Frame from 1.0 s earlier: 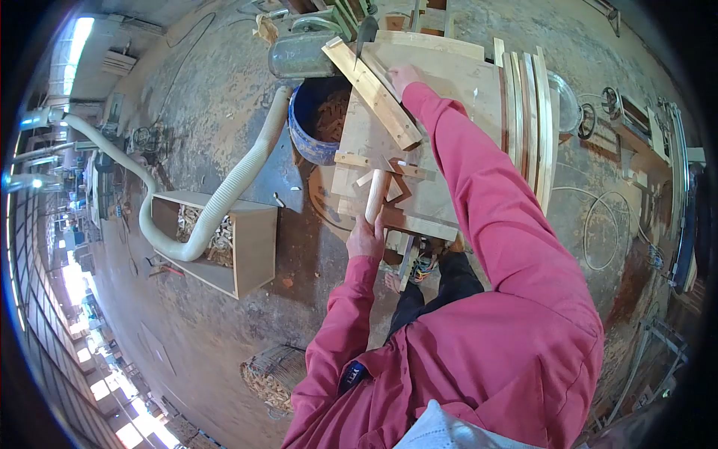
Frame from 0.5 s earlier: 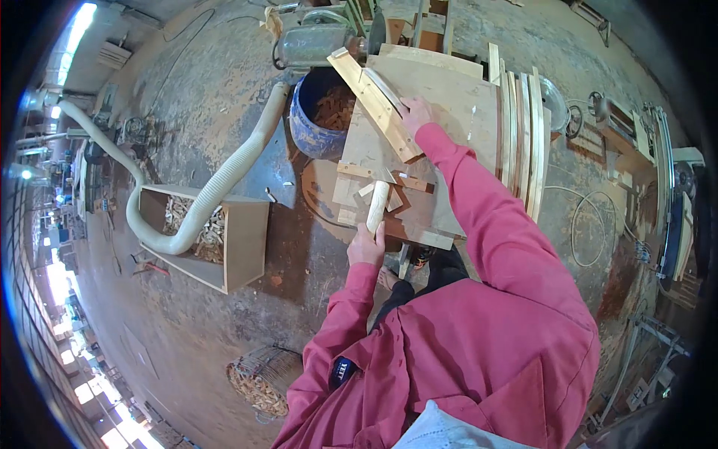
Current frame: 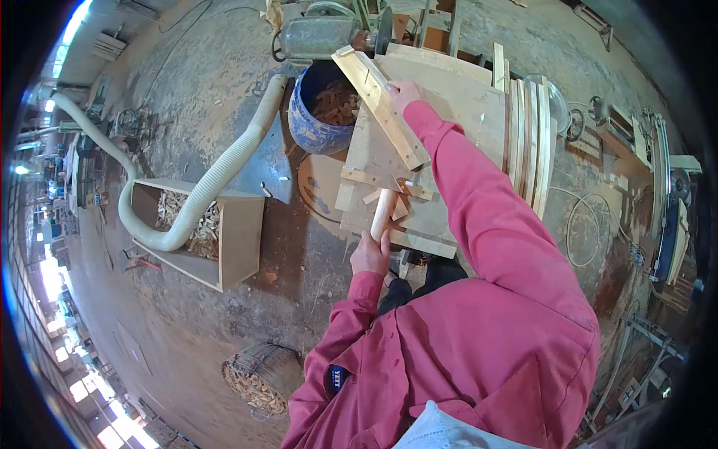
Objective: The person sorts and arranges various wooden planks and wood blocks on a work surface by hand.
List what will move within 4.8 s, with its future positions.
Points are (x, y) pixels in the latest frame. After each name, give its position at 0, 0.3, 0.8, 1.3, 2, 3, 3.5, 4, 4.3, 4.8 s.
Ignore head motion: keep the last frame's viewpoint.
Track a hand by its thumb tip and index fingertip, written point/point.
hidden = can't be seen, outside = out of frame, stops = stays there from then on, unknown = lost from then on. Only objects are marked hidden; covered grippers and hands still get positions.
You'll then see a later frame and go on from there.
plywood sliding jig with handle and angled fence: (422, 148) (423, 146) (429, 150) (421, 147) (420, 146) (418, 139) (417, 170) (436, 162) (433, 158) (427, 158)
short wooden strip: (375, 73) (381, 73) (398, 76) (385, 79) (375, 69) (486, 67) hidden hidden hidden hidden
long curved wooden slat: hidden hidden hidden hidden hidden hidden hidden (523, 149) (486, 133) (405, 111)
left hand: (386, 234)/(373, 242) (386, 229)/(373, 234) (387, 233)/(373, 240) (385, 236)/(371, 245) (388, 230)/(374, 238) (388, 223)/(371, 228) (377, 256)/(374, 264) (385, 246)/(368, 252) (384, 244)/(368, 250) (388, 236)/(370, 243)
right hand: (388, 88)/(387, 85) (389, 83)/(387, 81) (404, 85)/(405, 82) (392, 92)/(396, 90) (378, 78)/(380, 78) (481, 71)/(480, 70) (368, 196)/(379, 170) (502, 197)/(518, 180) (481, 190)/(494, 169) (422, 152)/(429, 142)

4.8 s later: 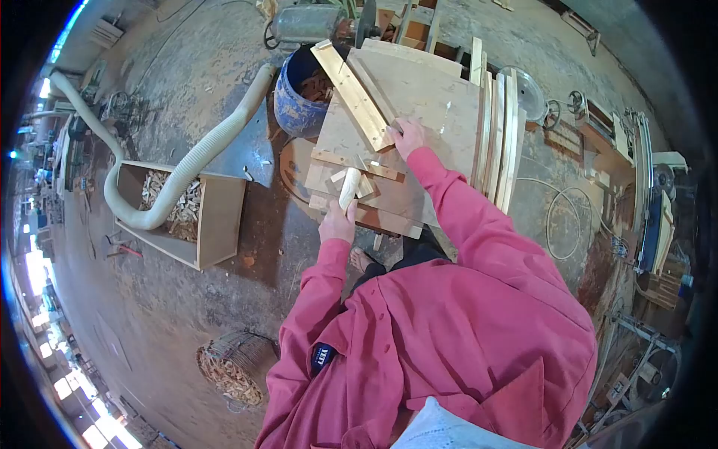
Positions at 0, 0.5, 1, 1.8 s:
right hand: (389, 127)/(396, 119) (384, 126)/(393, 116) (384, 124)/(391, 119) (383, 107)/(384, 103)

